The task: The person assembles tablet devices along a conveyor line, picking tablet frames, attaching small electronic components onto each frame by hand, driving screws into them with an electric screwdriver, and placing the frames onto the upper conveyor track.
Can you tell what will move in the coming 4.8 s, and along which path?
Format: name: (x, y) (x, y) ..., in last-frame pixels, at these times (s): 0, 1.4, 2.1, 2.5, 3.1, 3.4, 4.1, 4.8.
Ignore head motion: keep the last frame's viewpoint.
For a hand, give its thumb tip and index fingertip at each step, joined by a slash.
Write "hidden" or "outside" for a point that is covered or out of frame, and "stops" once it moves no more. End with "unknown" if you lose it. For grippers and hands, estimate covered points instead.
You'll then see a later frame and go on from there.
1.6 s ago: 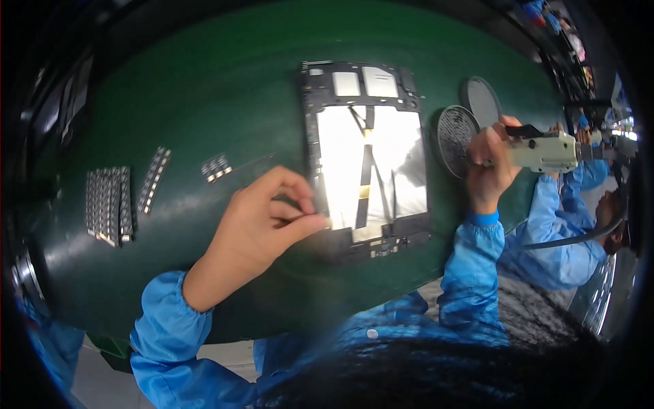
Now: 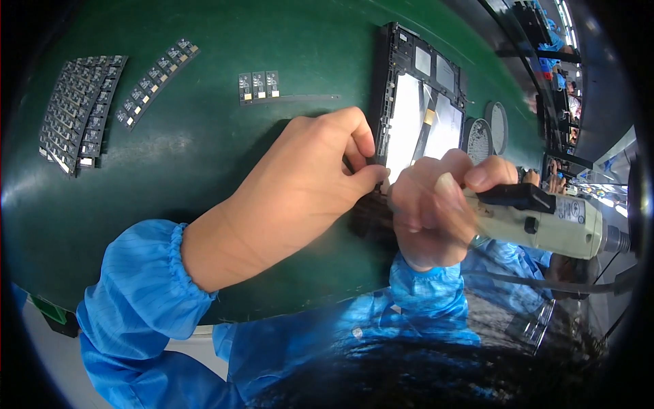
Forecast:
black tablet frame with silver panels: (419, 123) outside stops
cream electric screwdriver: (526, 222) (531, 145) (524, 148) (558, 171) stops
sheet of small circuit boards: (72, 112) (72, 112) (65, 108) (333, 61) (359, 182) (353, 185) (353, 177) (362, 196)
left hand: (377, 171)/(363, 158) outside unknown
right hand: (435, 179)/(476, 163) (493, 137)/(510, 118) (505, 147)/(525, 135) (495, 184)/(524, 174) (421, 133)/(394, 129) (416, 142)/(393, 131) (400, 157)/(387, 141) (350, 147)/(354, 125)

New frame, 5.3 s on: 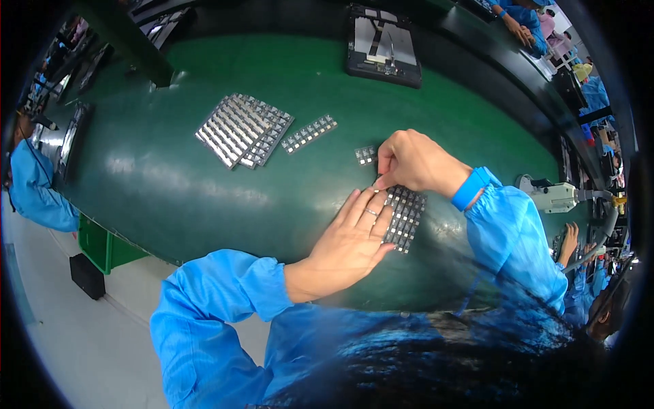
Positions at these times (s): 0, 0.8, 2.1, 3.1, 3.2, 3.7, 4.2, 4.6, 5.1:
sheet of small circuit boards: (396, 217) (395, 220) (390, 220) (388, 222) stops
thin black circuit board edge strip: hidden hidden hidden hidden hidden hidden (391, 193) (397, 202) (416, 196)
left hand: (391, 247)/(387, 209) (390, 250)/(388, 211) (382, 250)/(385, 210) (374, 251)/(393, 225) (376, 251)/(394, 226) stops
right hand: (389, 184)/(389, 176) (391, 192)/(389, 176) (396, 200)/(391, 178) (400, 206)/(392, 185) (405, 207)/(398, 187) (406, 200)/(401, 188) (407, 213)/(401, 191) (420, 216)/(411, 203) (427, 200)/(422, 191)

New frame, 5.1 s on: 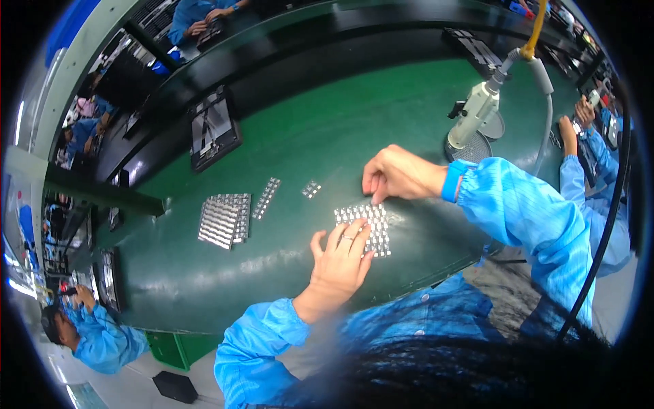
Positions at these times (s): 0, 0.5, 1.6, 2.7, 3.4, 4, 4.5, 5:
cream electric screwdriver: (474, 115) (474, 115) (474, 115) hidden (458, 104) (400, 155) (422, 163) (494, 182)
sheet of small circuit boards: (363, 230) (298, 231) (295, 192) (286, 196) stops
long strip of small circuit boards: (267, 198) (267, 198) (328, 168) hidden (324, 170) stops
thin black circuit board edge strip: (369, 195) (337, 168) (336, 181) hidden hidden hidden hidden hidden
left hand: (368, 254)/(367, 228) (308, 251)/(303, 230) (314, 196)/(302, 177) (200, 359)/(203, 358) (468, 358)/(501, 325) (225, 97)/(219, 81) (218, 125)/(210, 113) (311, 90)/(311, 78)
right hand: (379, 192)/(371, 188) (341, 174)/(338, 166) (359, 165)/(357, 159) (436, 209)/(433, 206) (446, 132)/(465, 99) (370, 185)/(359, 159) (383, 187)/(381, 168) (461, 189)/(460, 185)

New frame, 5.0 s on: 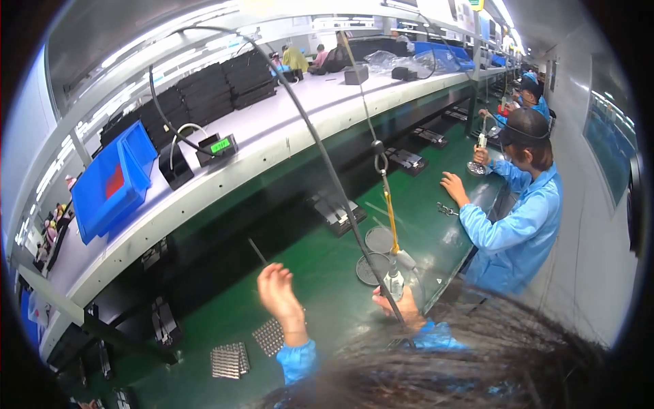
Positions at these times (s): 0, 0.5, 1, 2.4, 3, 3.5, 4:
black tablet frame with silver panels: (337, 210) (337, 210) (321, 211) (338, 301) stops
cream electric screwdriver: (394, 284) (409, 288) (455, 268) (411, 250) (409, 250) (405, 253) (410, 246)
left hand: (273, 273)/(271, 265) (355, 242)/(327, 227) (335, 230)/(317, 223) (337, 351)/(324, 342) (323, 348)/(319, 342) (303, 352)/(301, 348) (310, 329)/(299, 322)
right hand: (376, 298)/(376, 295) (382, 305)/(384, 297) (427, 275)/(431, 267) (382, 260)/(384, 248) (379, 262)/(382, 250) (374, 264)/(376, 255) (382, 257)/(381, 243)

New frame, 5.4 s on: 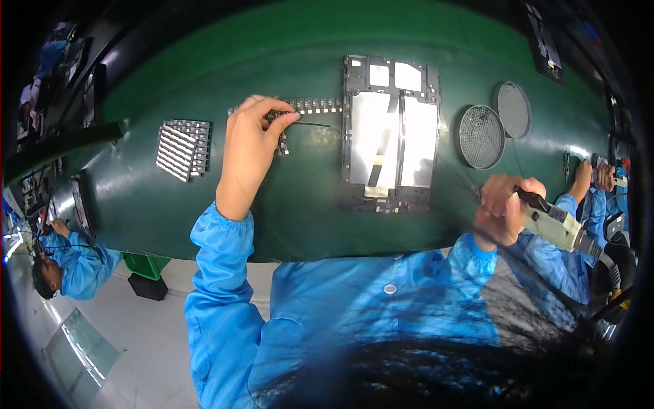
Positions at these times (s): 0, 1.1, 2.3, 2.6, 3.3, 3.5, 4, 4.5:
black tablet frame with silver panels: (390, 134) (390, 134) (390, 134) (399, 129) (400, 127) (400, 127) (402, 118) (386, 115)
cream electric screwdriver: (545, 220) (546, 222) (520, 208) (463, 167) (446, 168) (445, 168) (439, 164) (425, 160)
short strip of small circuit boards: (280, 117) (287, 123) (285, 131) stops
left hand: (294, 117)/(291, 113) (295, 123)/(290, 118) (352, 174)/(340, 153) (363, 181)/(352, 154) (364, 179)/(354, 154) (364, 179)/(354, 155) (364, 175)/(355, 152) (350, 174)/(341, 151)
right hand: (513, 199)/(525, 178) (511, 207)/(520, 184) (468, 190)/(488, 165) (397, 155)/(416, 130) (382, 160)/(392, 134) (380, 160)/(397, 136) (352, 159)/(371, 140) (351, 158)/(360, 138)

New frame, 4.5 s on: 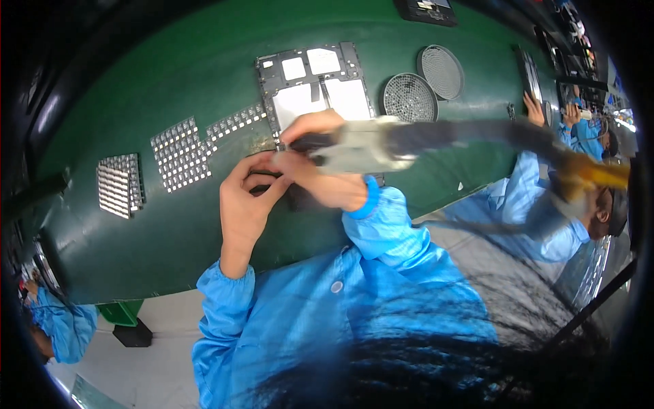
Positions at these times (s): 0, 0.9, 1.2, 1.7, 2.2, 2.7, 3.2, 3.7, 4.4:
black tablet frame with silver panels: (315, 107) (322, 123) (320, 124) (319, 124) (306, 122) (307, 124) (304, 121) (313, 113) outside
cream electric screwdriver: (360, 146) (481, 122) (475, 122) (477, 150) (367, 170) (364, 170) (365, 175) (366, 172) (539, 126)
left hand: (286, 179)/(273, 156) (284, 182)/(270, 158) (283, 182)/(268, 158) (292, 171)/(279, 152) (292, 170)/(277, 152) (290, 171)/(277, 150) (289, 169)/(274, 149) (314, 211)/(280, 173) (162, 39)/(177, 37)
right hand: (275, 162)/(280, 137) (435, 98)/(448, 87) (420, 100)/(437, 93) (423, 136)/(444, 107) (298, 180)/(313, 148) (294, 179)/(308, 149) (276, 187)/(290, 170) (285, 188)/(300, 164) (518, 108)/(511, 85)

